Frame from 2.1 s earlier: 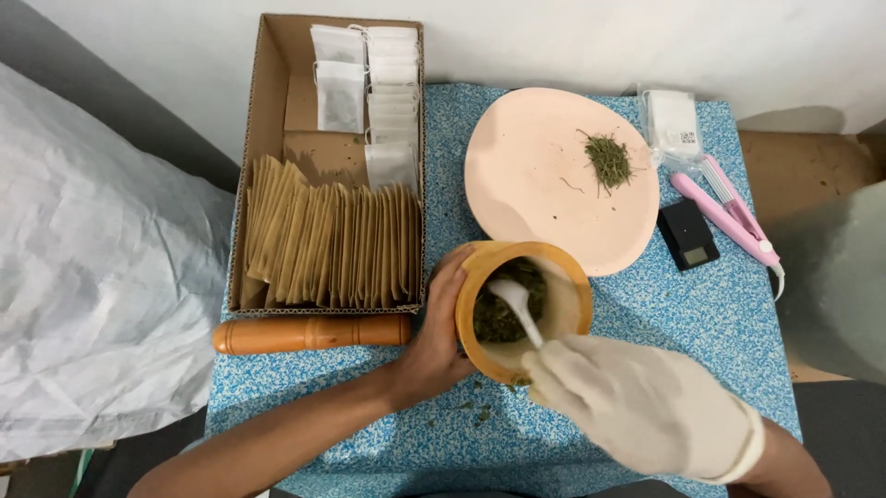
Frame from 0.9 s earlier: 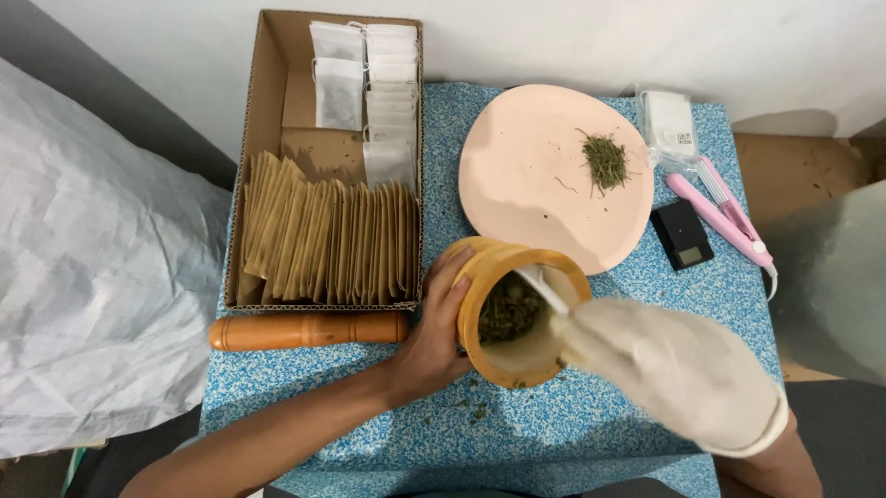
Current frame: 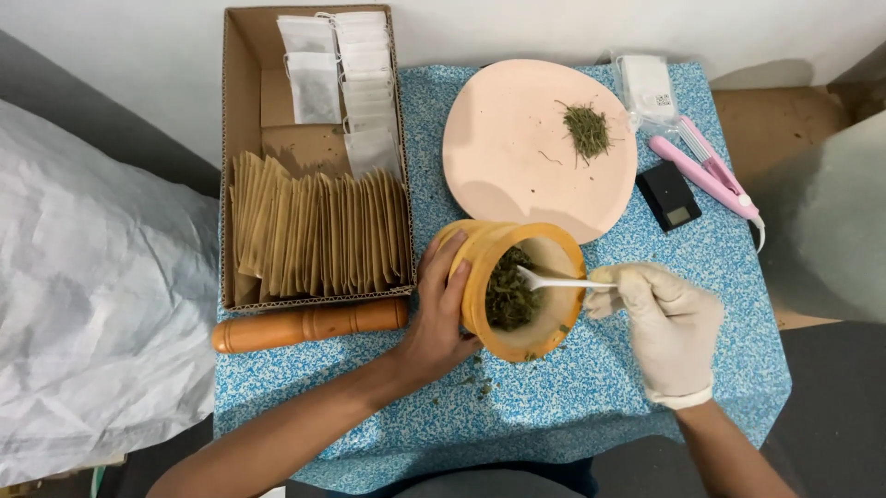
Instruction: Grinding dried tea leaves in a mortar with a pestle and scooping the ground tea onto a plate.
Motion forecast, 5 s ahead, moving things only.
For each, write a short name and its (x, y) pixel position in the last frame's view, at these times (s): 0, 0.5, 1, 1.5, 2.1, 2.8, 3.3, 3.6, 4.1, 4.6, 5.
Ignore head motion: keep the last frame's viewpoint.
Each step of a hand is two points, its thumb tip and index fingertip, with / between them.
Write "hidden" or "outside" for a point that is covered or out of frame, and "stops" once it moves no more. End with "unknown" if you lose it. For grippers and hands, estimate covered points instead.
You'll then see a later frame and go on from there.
wooden mortar: (515, 289) (514, 282) (519, 284) (513, 273) (514, 275) (507, 270) stops
white plastic spoon: (563, 282) (558, 283) (564, 274) (581, 259) (563, 274) (572, 244) (599, 136) (555, 157) (562, 153) (539, 247) (512, 236)
left hand: (512, 324)/(466, 259) (513, 319)/(463, 249) (517, 330)/(461, 243) (511, 329)/(460, 233) (514, 336)/(455, 230) (514, 330)/(454, 224) (512, 321)/(462, 226) stops
right hand: (621, 276)/(597, 274) (608, 271)/(588, 275) (613, 248)/(590, 261) (638, 235)/(611, 239) (612, 241)/(588, 259) (632, 205)/(608, 222) (669, 109)/(637, 125) (606, 146)/(586, 149) (599, 190)/(601, 176) (635, 236)/(603, 241) (569, 222)/(553, 229)

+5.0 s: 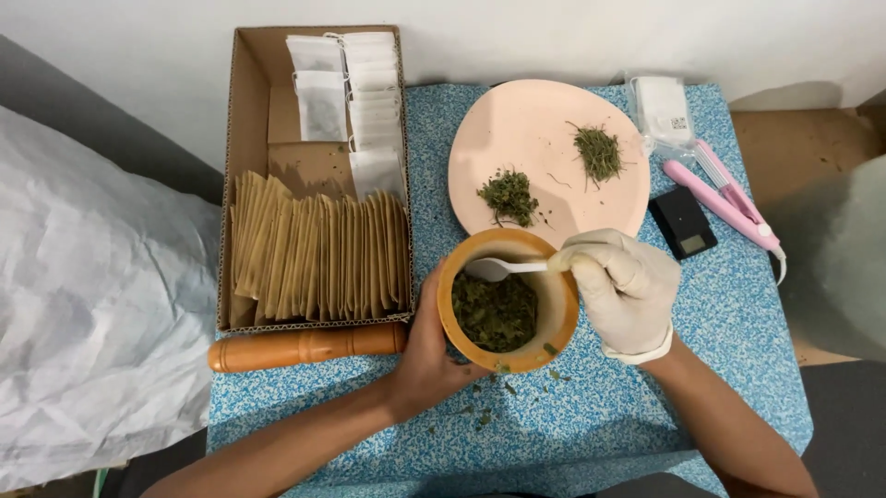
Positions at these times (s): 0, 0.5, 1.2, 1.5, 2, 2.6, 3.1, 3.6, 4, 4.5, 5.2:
wooden mortar: (507, 302) (508, 300) (509, 300) (510, 300) (510, 301) (509, 301) (508, 303) (508, 303) (510, 306) (515, 317) (512, 299)
white plastic spoon: (515, 268) (511, 287) (534, 290) (532, 293) (553, 273) (590, 242) (574, 194) (566, 191) (547, 284) stops
left hand: (511, 353)/(466, 251) (512, 356)/(454, 246) (509, 360)/(452, 252) (515, 359)/(455, 248) (510, 357)/(463, 253) (511, 357)/(466, 254) (508, 358)/(461, 256) (511, 358)/(467, 256) (512, 363)/(466, 257) (507, 365)/(455, 270) (509, 353)/(463, 253)
right hand: (575, 259)/(558, 263) (572, 278)/(556, 295) (593, 248)/(569, 271) (576, 255)/(559, 277) (614, 231)/(590, 238) (679, 199)/(641, 216) (645, 186)/(616, 206) (625, 242)/(616, 219) (609, 331)/(596, 326) (605, 269)/(586, 289) (598, 245)/(574, 273)

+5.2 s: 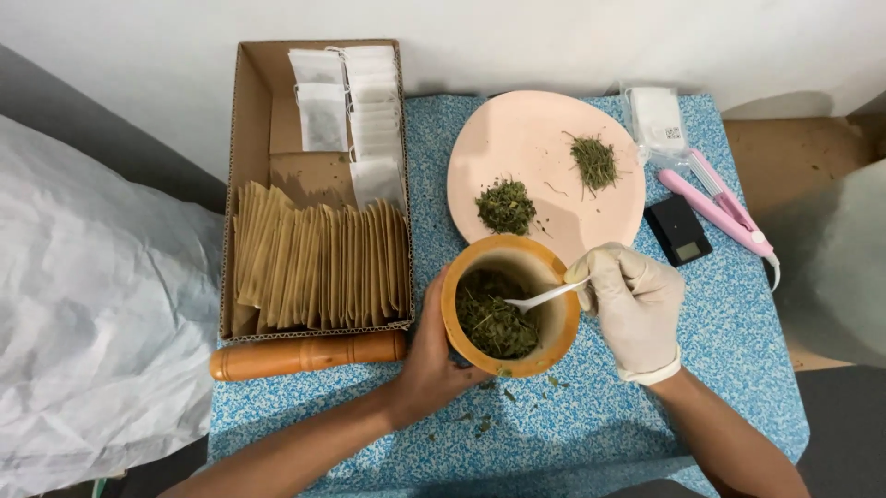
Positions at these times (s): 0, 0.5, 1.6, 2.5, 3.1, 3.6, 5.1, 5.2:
white plastic spoon: (545, 296) (546, 288) (549, 275) (570, 260) (562, 272) (568, 269) (601, 216) (611, 196)
left hand: (507, 358)/(460, 261) (509, 353)/(447, 248) (513, 380)/(426, 266) (515, 414)/(454, 338) (519, 379)/(496, 352) (553, 403)/(454, 294) (524, 383)/(420, 309) (525, 380)/(426, 308)
right hand: (593, 252)/(569, 279) (590, 238)/(569, 270) (615, 235)/(581, 257) (636, 221)/(603, 245) (628, 228)/(595, 255) (629, 229)/(601, 271) (670, 173)/(635, 196) (690, 151)/(653, 174)

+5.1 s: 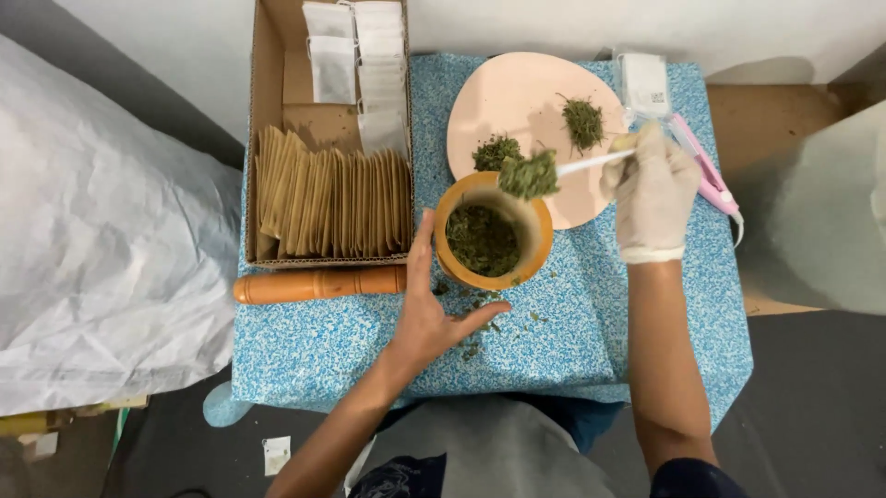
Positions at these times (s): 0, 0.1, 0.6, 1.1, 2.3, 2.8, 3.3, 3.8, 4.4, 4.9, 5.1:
wooden mortar: (491, 232) (491, 232) (489, 234) (490, 232) (485, 231) (501, 246) (508, 258) (511, 263) (511, 260) stops
white plastic spoon: (581, 165) (592, 147) (559, 153) (605, 155) (510, 225) (521, 245) (535, 253) (562, 294) (521, 298) (518, 286) (511, 276)
left hand: (507, 304)/(421, 230) (508, 303)/(427, 231) (508, 305)/(416, 221) (512, 292)/(442, 195) (503, 284)/(436, 188) (507, 297)/(449, 206) (510, 299)/(466, 217) (516, 305)/(468, 229) (513, 307)/(463, 227) (508, 303)/(458, 223) (503, 299)/(455, 221)
right hand: (642, 126)/(611, 146) (660, 107)/(628, 128) (600, 143)/(586, 156) (702, 224)/(662, 188) (540, 244)/(536, 240) (563, 225)/(546, 247) (580, 252)/(569, 267) (626, 265)/(607, 277) (558, 306)/(546, 312) (549, 305)/(550, 302) (542, 295)/(542, 291)

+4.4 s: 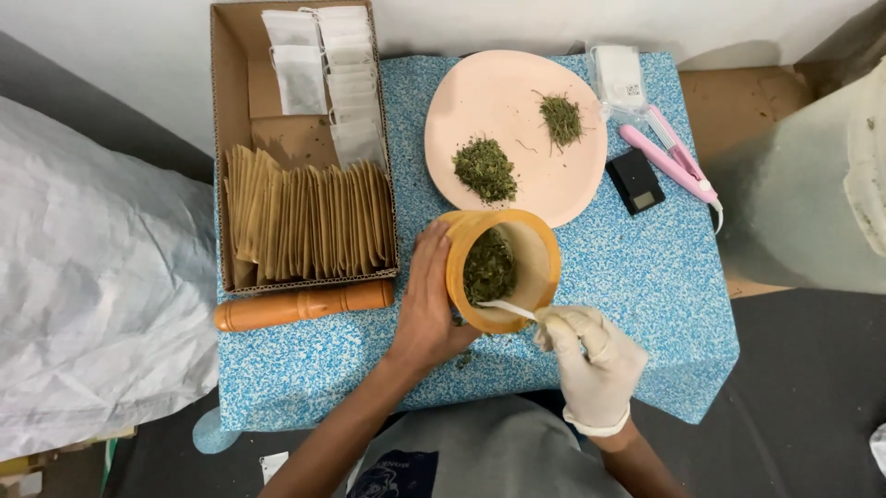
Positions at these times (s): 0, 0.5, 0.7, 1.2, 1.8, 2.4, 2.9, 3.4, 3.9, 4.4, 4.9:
wooden mortar: (500, 268) (498, 266) (495, 263) (491, 260) (484, 262) (472, 256) stops
white plastic spoon: (512, 308) (508, 295) (501, 285) (506, 279) (532, 286) (530, 280) (540, 262) (574, 168) (536, 160) (551, 150) (549, 157)
left hand: (504, 315)/(449, 239) (499, 311)/(444, 235) (494, 307)/(440, 233) (493, 306)/(433, 230) (495, 312)/(429, 236) (491, 308)/(413, 231) (497, 308)/(411, 226) (502, 312)/(413, 227) (498, 303)/(430, 224) (497, 306)/(423, 226) (499, 317)/(408, 227)
right hand: (550, 315)/(538, 321) (541, 312)/(542, 310) (533, 303)/(533, 298) (540, 300)/(538, 295) (578, 306)/(568, 310) (587, 297)/(566, 296) (602, 280)/(581, 277) (628, 173)/(604, 182) (563, 184)/(565, 176) (584, 191)/(584, 180) (585, 198)/(582, 192)

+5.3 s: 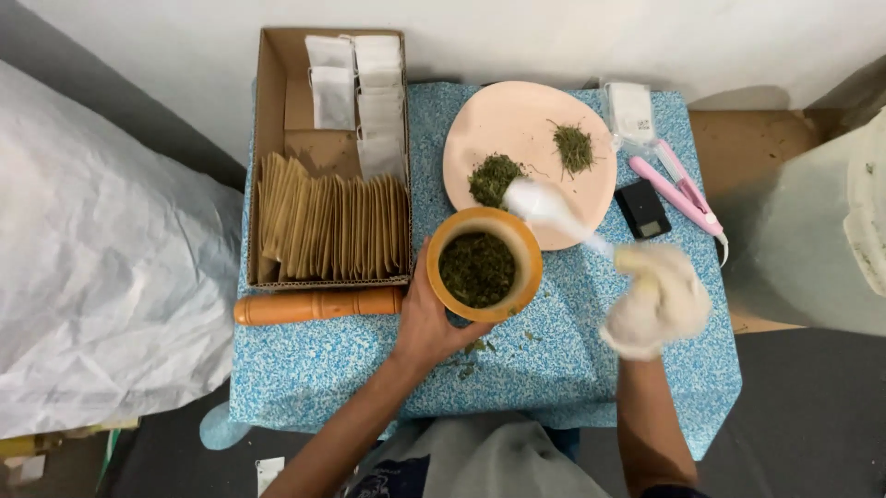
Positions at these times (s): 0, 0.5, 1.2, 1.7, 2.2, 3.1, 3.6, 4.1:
wooden mortar: (483, 266) (484, 264) (486, 266) (487, 266) (499, 285) (503, 284) (497, 286) (495, 283)
white plastic spoon: (561, 220) (496, 252) (483, 277) (513, 271) (537, 299) (547, 297) (547, 289) (565, 266)
left hand: (499, 322)/(422, 240) (501, 319)/(425, 237) (501, 319)/(426, 237) (507, 318)/(439, 232) (505, 319)/(459, 270) (510, 323)/(451, 255) (506, 339)/(443, 249) (506, 332)/(444, 242)
right hand: (619, 259)/(610, 251) (512, 291)/(514, 278) (504, 316)/(505, 295) (538, 292)/(540, 289) (589, 298)/(569, 300) (589, 279)/(569, 287) (603, 267)/(581, 279) (638, 240)/(605, 251)

